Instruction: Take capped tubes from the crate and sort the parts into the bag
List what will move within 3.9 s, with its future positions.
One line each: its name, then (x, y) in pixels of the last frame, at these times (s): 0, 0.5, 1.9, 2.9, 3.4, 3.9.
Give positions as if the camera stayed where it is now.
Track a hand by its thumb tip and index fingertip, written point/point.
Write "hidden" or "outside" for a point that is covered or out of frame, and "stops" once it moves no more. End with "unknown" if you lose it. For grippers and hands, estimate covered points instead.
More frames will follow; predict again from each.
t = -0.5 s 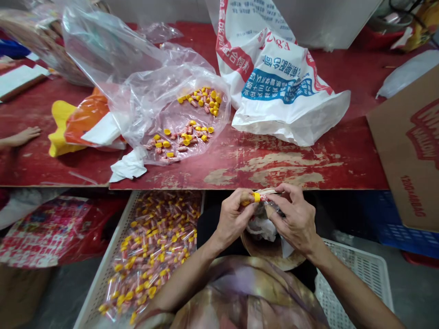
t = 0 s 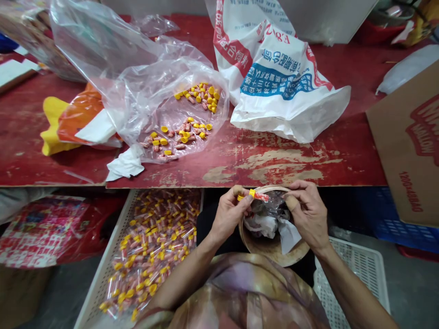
pink lipstick candy with yellow base: (257, 195) (253, 192) (295, 210) hidden hidden hidden
clear tube with yellow cap: (241, 199) (244, 212) (266, 207) (207, 198) hidden hidden
left hand: (254, 197)/(250, 200) (253, 192)/(251, 196) (279, 212)/(276, 202) (207, 191)/(206, 185) (163, 209)/(166, 205) (201, 156)/(204, 150)
right hand: (288, 197)/(283, 198) (289, 204)/(284, 199) (300, 217)/(293, 213) (287, 210)/(286, 210) (297, 178)/(293, 168) (298, 157)/(301, 152)

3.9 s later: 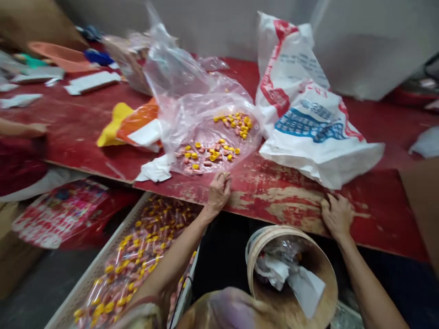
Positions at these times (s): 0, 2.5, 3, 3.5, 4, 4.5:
left hand: (229, 181)/(233, 176) (166, 176)/(167, 171) (187, 153)/(188, 148) (228, 130)/(232, 129) (232, 125)/(231, 125) (264, 176)/(261, 177)

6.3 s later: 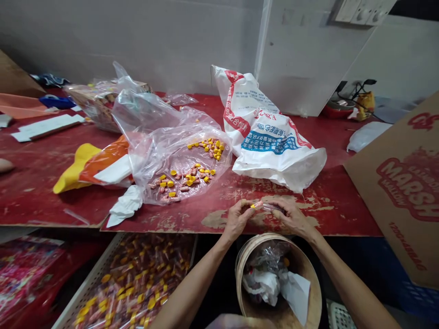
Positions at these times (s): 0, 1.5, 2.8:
pink lipstick candy with yellow base: (257, 207) (239, 203) hidden
left hand: (255, 208)/(255, 206) (239, 207)/(242, 198) (156, 265)/(160, 260)
right hand: (273, 210)/(265, 203) (276, 208)/(280, 210) (311, 256)/(306, 251)

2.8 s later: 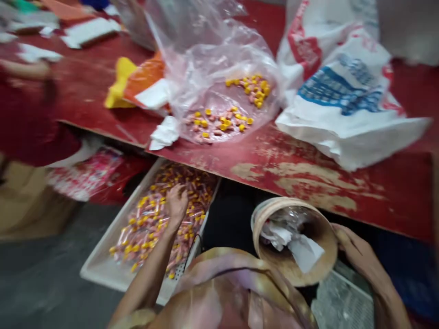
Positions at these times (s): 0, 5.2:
left hand: (188, 190)/(191, 188) (240, 82)/(241, 83)

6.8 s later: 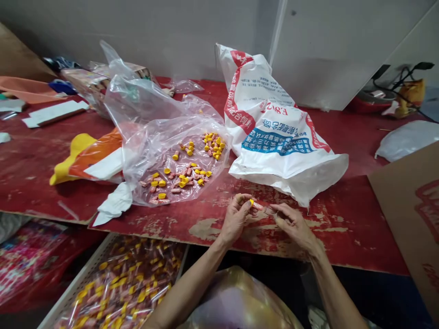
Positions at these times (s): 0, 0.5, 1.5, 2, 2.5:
pink lipstick candy with yellow base: (256, 205) (253, 206) (256, 213) (239, 211) (232, 223)
clear plastic tube: (270, 211) (272, 210) (262, 215) (250, 220) (239, 225)
left hand: (253, 201)/(252, 198) (250, 204)/(246, 202) (254, 216)/(260, 215) (240, 220)/(245, 210) (232, 225)/(236, 218)
right hand: (275, 217)/(269, 206) (277, 209)/(281, 205) (260, 218)/(259, 216) (269, 214)/(271, 218) unknown

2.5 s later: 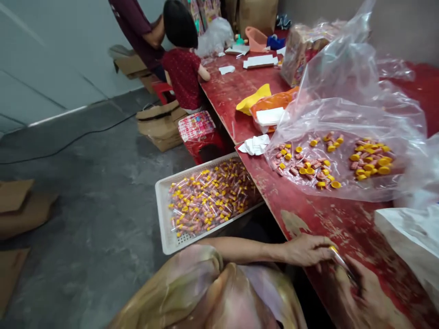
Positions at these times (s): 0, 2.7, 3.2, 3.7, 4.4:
left hand: (339, 258)/(342, 254) (290, 202)/(295, 195) (295, 204)/(296, 195) (295, 200)/(294, 192) (289, 194)/(293, 190)

